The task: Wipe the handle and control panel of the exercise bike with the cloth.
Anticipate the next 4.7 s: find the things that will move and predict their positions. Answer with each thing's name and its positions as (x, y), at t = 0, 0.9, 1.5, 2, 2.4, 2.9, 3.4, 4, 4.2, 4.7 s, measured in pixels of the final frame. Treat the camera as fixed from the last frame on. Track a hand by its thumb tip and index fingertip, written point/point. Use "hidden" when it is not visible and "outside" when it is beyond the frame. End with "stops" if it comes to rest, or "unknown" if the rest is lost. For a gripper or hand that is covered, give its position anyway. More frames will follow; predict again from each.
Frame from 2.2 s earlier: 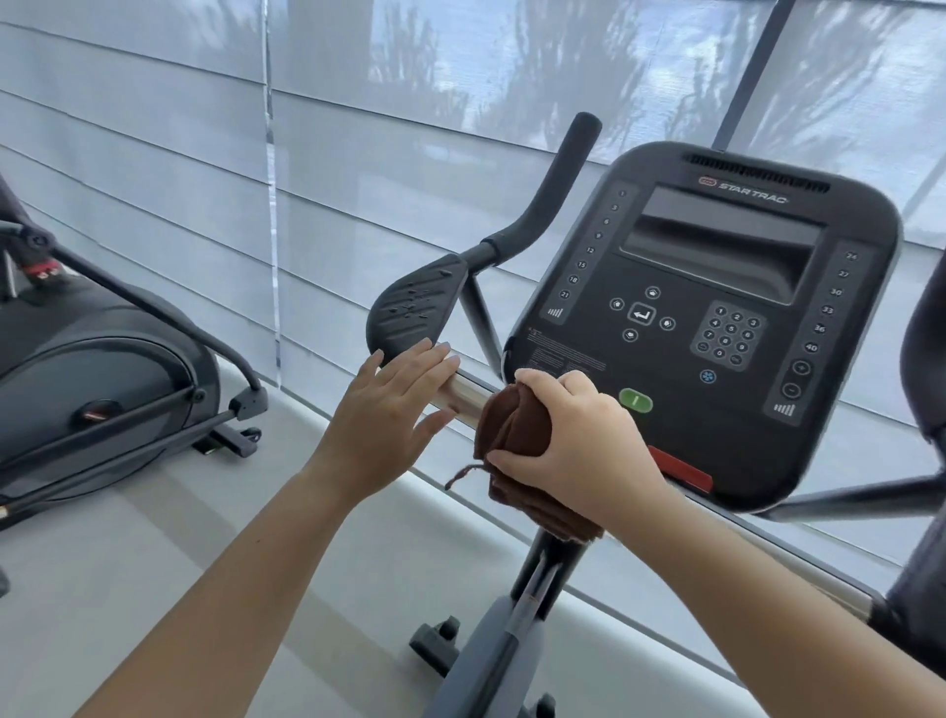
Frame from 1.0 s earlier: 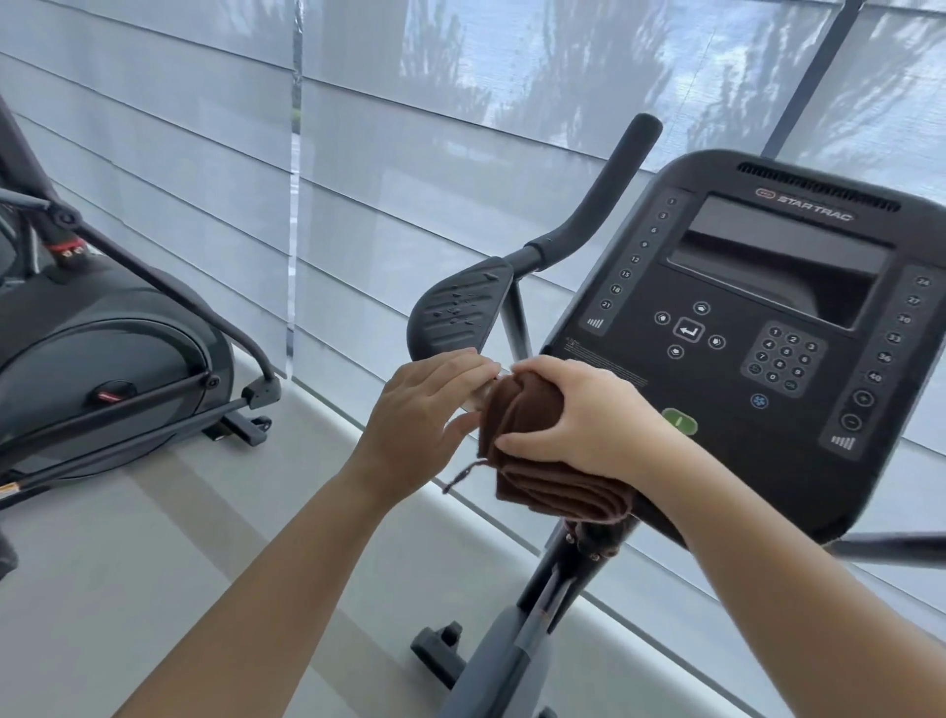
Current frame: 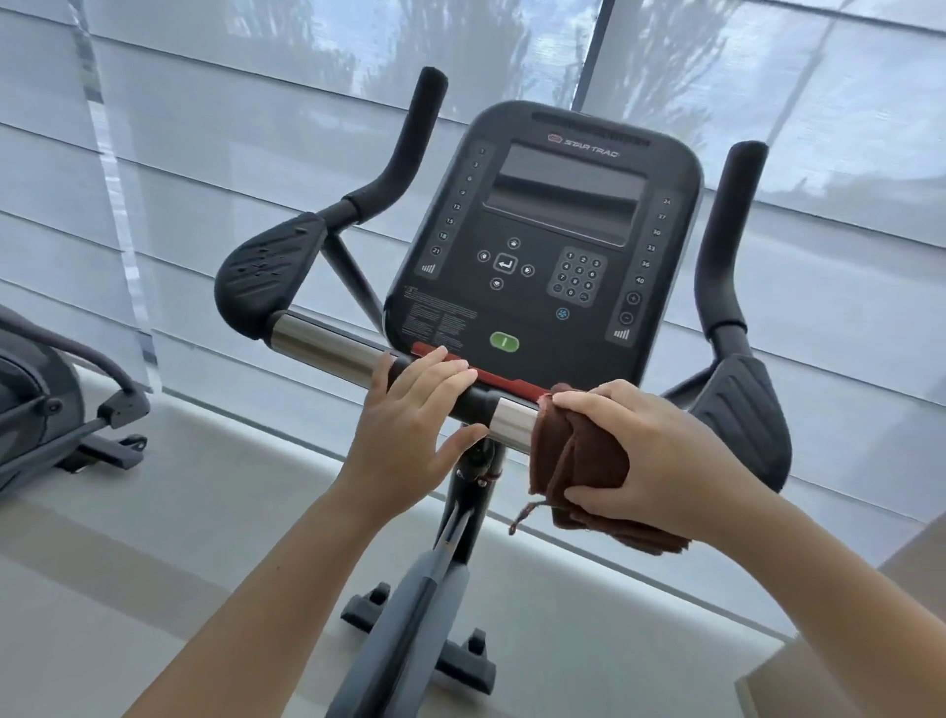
brown cloth: (591, 468) (575, 466) outside hidden hidden hidden hidden outside outside outside
left hand: (483, 419)/(468, 379) (470, 463)/(456, 409) outside unknown
right hand: (560, 495)/(542, 397) (553, 455)/(546, 390) outside/(541, 705) unknown

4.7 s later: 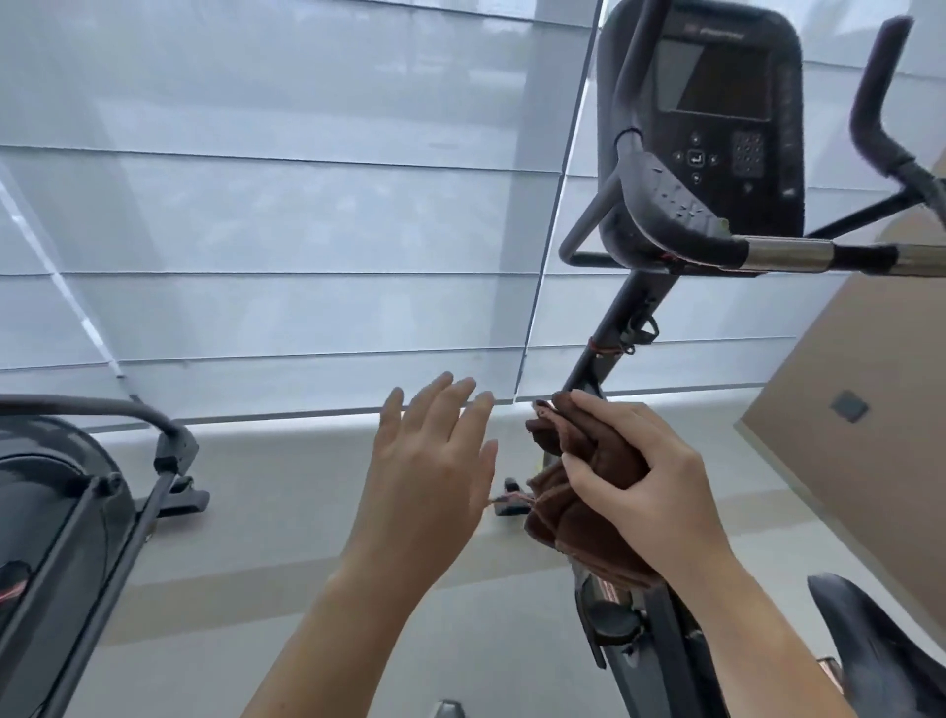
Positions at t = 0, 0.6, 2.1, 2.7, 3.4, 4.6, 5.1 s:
brown cloth: (594, 489) (645, 295) (657, 192) (622, 172) (646, 183) (712, 198) (698, 193)
left hand: (481, 447)/(481, 401) (574, 261)/(581, 232) (622, 183)/(639, 152) (617, 181)/(642, 150) (613, 179)/(642, 151) (637, 186)/(642, 157) (640, 182)/(643, 154)
right hand: (564, 459)/(564, 392) (635, 274)/(653, 232) (650, 177)/(651, 152) (613, 171)/(614, 159) (640, 187)/(641, 151) (685, 203)/(667, 166) (674, 189)/(648, 158)

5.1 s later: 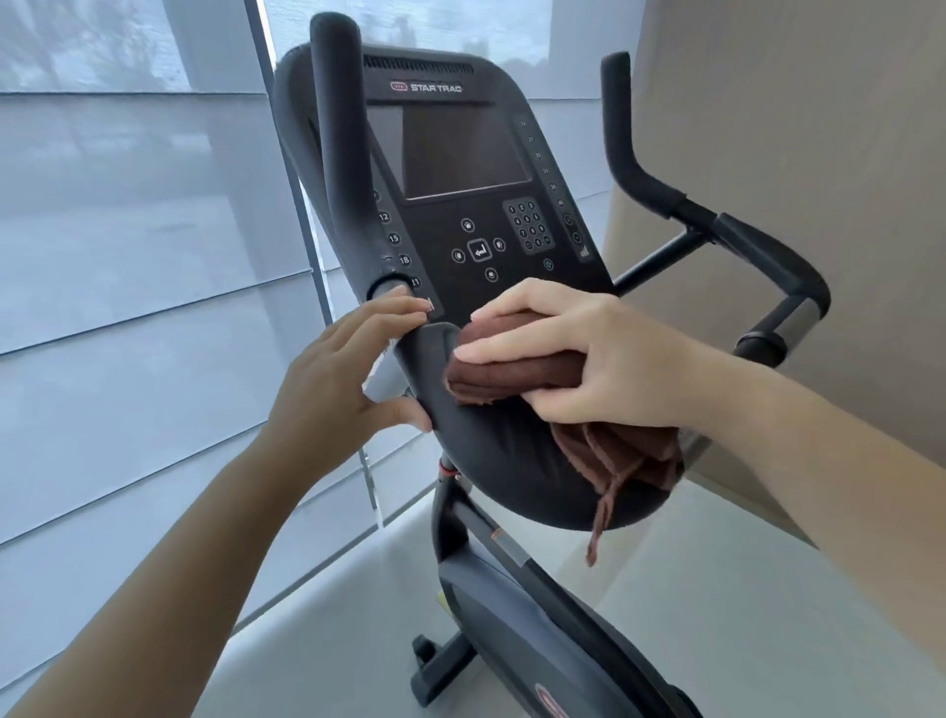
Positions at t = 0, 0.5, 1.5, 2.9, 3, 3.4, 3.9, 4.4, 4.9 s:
brown cloth: (569, 400) (654, 440) (505, 453) (381, 174) (394, 252) (372, 121) (401, 192) (387, 258) (352, 172)
left hand: (456, 404)/(428, 316) (466, 400)/(430, 311) (442, 416)/(426, 331) (357, 255)/(327, 112) (356, 260)/(329, 115) (361, 264)/(326, 109) (363, 265)/(331, 115) (350, 247)/(327, 134) (343, 243)/(334, 150)
right hand: (519, 392)/(449, 354) (467, 402)/(396, 342) (452, 435)/(490, 361) (345, 145)/(332, 82) (360, 240)/(316, 192) (344, 75)/(332, 4) (375, 174)/(328, 107) (372, 274)/(323, 239) (346, 174)/(319, 116)

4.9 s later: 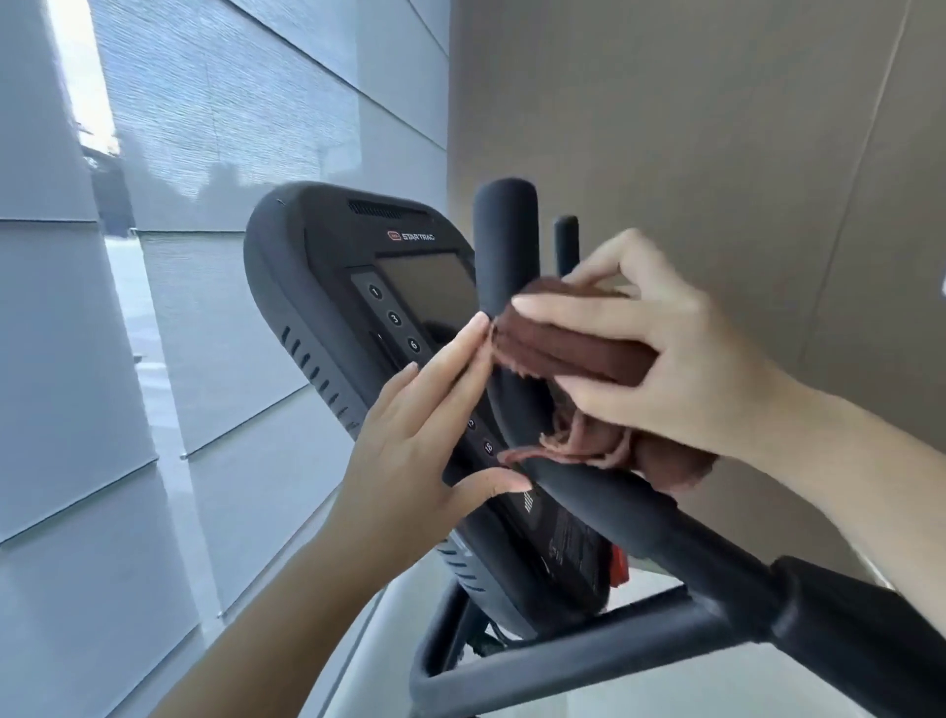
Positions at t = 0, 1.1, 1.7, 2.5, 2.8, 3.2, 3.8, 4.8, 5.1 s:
brown cloth: (594, 378) (504, 319) (490, 313) (554, 512) (630, 556) (691, 505) (618, 400) (596, 304) (645, 415)
left hand: (535, 468)/(486, 338) (447, 424)/(454, 392) (435, 417)/(432, 413) (431, 417)/(434, 415) (435, 424)/(442, 414) (520, 424)/(487, 300) (559, 446)/(491, 267) (562, 449)/(488, 265) (550, 454)/(482, 268)
right hand: (554, 376)/(515, 302) (485, 295)/(473, 225) (464, 288)/(461, 236) (543, 498)/(499, 433) (602, 500)/(542, 428) (632, 473)/(564, 428) (571, 380)/(546, 310) (556, 260)/(563, 173) (587, 397)/(546, 330)

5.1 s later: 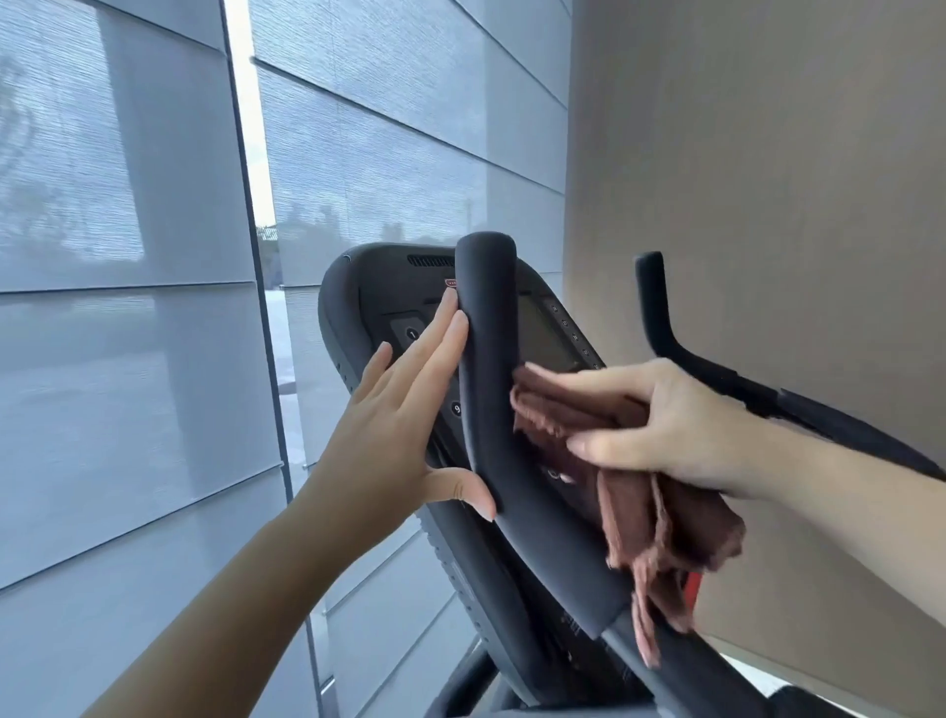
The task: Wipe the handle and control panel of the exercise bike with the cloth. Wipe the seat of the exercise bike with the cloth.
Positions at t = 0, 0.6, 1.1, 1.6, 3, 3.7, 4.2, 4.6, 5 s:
brown cloth: (624, 474) (785, 644) outside hidden hidden outside outside outside outside
left hand: (515, 503)/(462, 313) (534, 525)/(472, 348) outside/(571, 594) unknown
right hand: (564, 447)/(513, 374) (706, 609)/(590, 544) outside/(662, 691) outside unknown

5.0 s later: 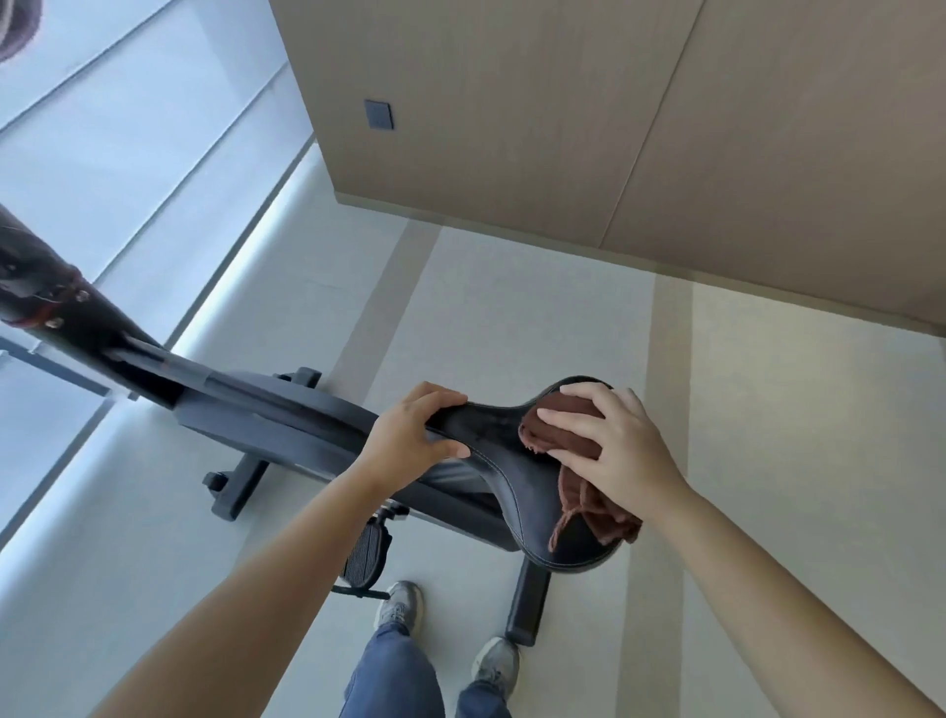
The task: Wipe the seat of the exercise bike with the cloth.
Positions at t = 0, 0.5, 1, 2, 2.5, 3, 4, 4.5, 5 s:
brown cloth: (576, 456) (504, 406) (548, 393) (629, 432) (639, 436) (641, 444) (567, 567) (549, 478) (547, 468)
left hand: (467, 445)/(467, 396) (473, 446)/(410, 373) (473, 442)/(414, 365) (465, 444)/(460, 395) stops
right hand: (551, 451)/(541, 415) (454, 401)/(430, 378) (498, 401)/(471, 389) (616, 396)/(614, 367) (626, 399)/(627, 376) (623, 403)/(628, 376) (604, 542)/(649, 532) (513, 458)/(509, 411) (502, 457)/(489, 417)

